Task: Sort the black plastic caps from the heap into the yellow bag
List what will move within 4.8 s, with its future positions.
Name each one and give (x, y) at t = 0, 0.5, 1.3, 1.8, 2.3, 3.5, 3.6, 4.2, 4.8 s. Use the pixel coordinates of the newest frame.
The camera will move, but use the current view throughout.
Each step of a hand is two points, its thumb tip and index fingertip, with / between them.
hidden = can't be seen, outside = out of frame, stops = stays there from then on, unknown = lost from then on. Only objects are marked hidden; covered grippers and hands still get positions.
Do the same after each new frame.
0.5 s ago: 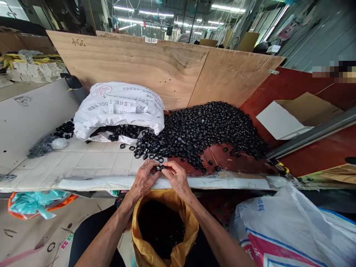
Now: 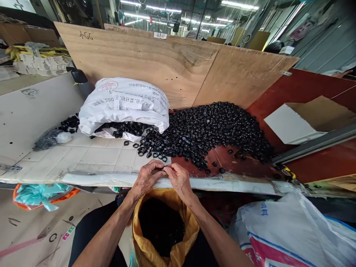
black plastic cap: hidden hidden hidden hidden hidden (174, 174) (175, 173) (171, 163) (166, 165)
left hand: (165, 171)/(165, 168) (164, 170)/(164, 168) (165, 171)/(165, 169) (163, 170)/(163, 168) (164, 170)/(162, 168) (163, 166)/(164, 161) (163, 166)/(165, 160) (159, 165)/(163, 159) (162, 168)/(163, 162)
right hand: (166, 167)/(168, 172) (165, 168)/(167, 170) (165, 166)/(167, 166) (165, 170)/(167, 171) (167, 169)/(165, 168) (180, 168)/(182, 163) (175, 174)/(175, 170) (172, 165)/(170, 162) (170, 167)/(167, 162)

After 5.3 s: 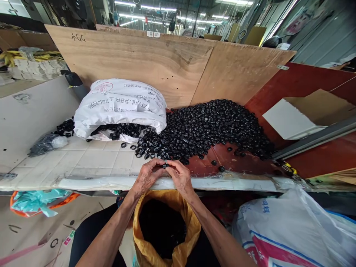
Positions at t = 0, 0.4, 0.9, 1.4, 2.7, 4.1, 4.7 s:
black plastic cap: (165, 165) (165, 166) (164, 167) (166, 167) (165, 166) (163, 205) hidden
left hand: (164, 169)/(165, 165) (164, 169)/(165, 166) (164, 168)/(165, 166) (165, 169)/(166, 166) (166, 169)/(166, 167) (163, 211)/(163, 206) (139, 180)/(136, 176)
right hand: (168, 167)/(166, 162) (167, 167)/(166, 168) (166, 168)/(167, 172) (168, 169)/(165, 165) (169, 167)/(168, 171) (166, 206)/(163, 208) (159, 218)/(162, 224)

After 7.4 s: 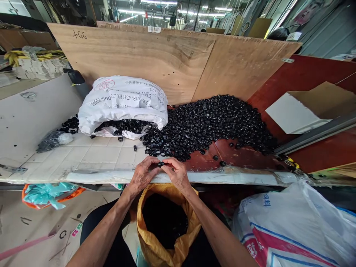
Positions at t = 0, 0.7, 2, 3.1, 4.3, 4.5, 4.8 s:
black plastic cap: (160, 164) (159, 165) (160, 188) hidden hidden hidden hidden
black plastic cap: hidden hidden hidden (175, 161) (159, 167) stops
left hand: (160, 167)/(159, 163) (159, 167)/(160, 164) (160, 192)/(160, 187) (156, 166)/(157, 162) (159, 170)/(159, 166) stops
right hand: (163, 166)/(162, 164) (162, 165)/(159, 163) (165, 189)/(163, 190) (176, 162)/(175, 160) (162, 166)/(160, 163) (161, 167)/(160, 167) (162, 165)/(160, 168)

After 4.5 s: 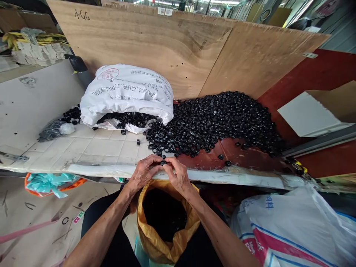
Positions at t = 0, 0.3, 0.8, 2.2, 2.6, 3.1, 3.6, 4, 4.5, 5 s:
left hand: (163, 166)/(164, 162) (161, 166)/(162, 162) (160, 165)/(161, 162) (158, 154)/(163, 155) (166, 162)/(169, 156) (166, 161)/(170, 156) (167, 162)/(170, 159) stops
right hand: (165, 164)/(164, 163) (166, 161)/(163, 164) (165, 164)/(165, 169) (176, 158)/(173, 154) (178, 158)/(175, 154) (176, 160)/(174, 156) (171, 160)/(170, 156) (171, 160)/(170, 164) (171, 162)/(169, 161) (171, 159)/(172, 153)

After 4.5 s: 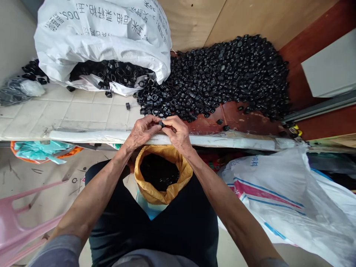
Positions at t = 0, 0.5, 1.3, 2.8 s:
right hand: (164, 127)/(162, 126) (164, 123)/(166, 117) (163, 125)/(162, 126) (167, 122)/(164, 123)

